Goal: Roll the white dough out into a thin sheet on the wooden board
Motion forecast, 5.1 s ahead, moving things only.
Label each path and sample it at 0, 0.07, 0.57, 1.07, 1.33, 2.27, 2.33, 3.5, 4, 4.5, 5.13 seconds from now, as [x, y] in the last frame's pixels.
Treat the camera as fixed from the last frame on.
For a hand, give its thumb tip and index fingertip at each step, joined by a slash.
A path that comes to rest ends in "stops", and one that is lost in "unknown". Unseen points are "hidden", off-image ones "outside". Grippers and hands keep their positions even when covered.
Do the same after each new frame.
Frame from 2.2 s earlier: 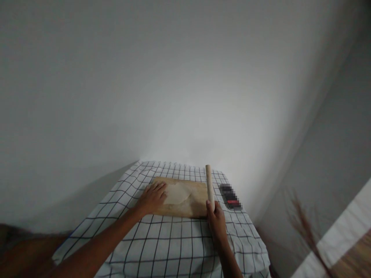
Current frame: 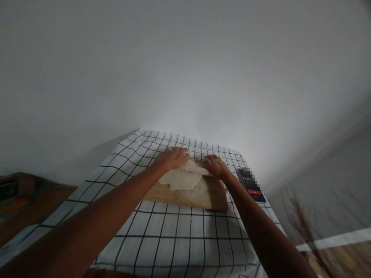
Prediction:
wooden rolling pin: [194, 168] [194, 170] [193, 176] [191, 182] [194, 175] [196, 169] [196, 169] [194, 182] [196, 166] [197, 168] [194, 186]
left hand: [188, 155]/[188, 152] [188, 155]/[188, 152] [187, 167]/[188, 158] [183, 178]/[188, 170] [188, 165]/[188, 158] [190, 155]/[189, 152] [190, 157]/[188, 153] [187, 173]/[188, 165] [193, 149]/[192, 146] [191, 156]/[189, 152] [186, 187]/[190, 173]

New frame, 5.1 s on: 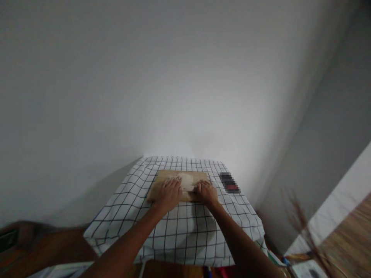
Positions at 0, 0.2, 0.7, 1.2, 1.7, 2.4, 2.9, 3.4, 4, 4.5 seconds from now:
wooden rolling pin: [187, 188] [188, 190] [190, 182] [190, 175] [189, 175] [189, 185] [188, 191] [189, 181] [189, 175] [189, 177]
left hand: [181, 188]/[183, 179] [180, 194]/[183, 183] [184, 175]/[185, 172] [189, 164]/[185, 167] [186, 165]/[183, 167] [184, 184]/[185, 179] [182, 196]/[185, 187] [188, 172]/[188, 173] [190, 160]/[187, 165] [188, 168]/[188, 169]
right hand: [199, 186]/[198, 188] [199, 187]/[197, 186] [199, 173]/[199, 176] [198, 165]/[200, 170] [198, 167]/[199, 168] [200, 183]/[198, 186] [198, 187]/[198, 184] [195, 173]/[195, 176] [196, 165]/[197, 167] [192, 172]/[193, 172]

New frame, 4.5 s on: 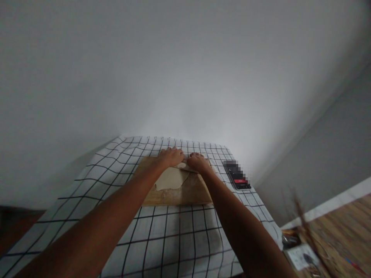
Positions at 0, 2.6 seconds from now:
left hand: [182, 155]/[181, 155] [173, 155]/[172, 153]

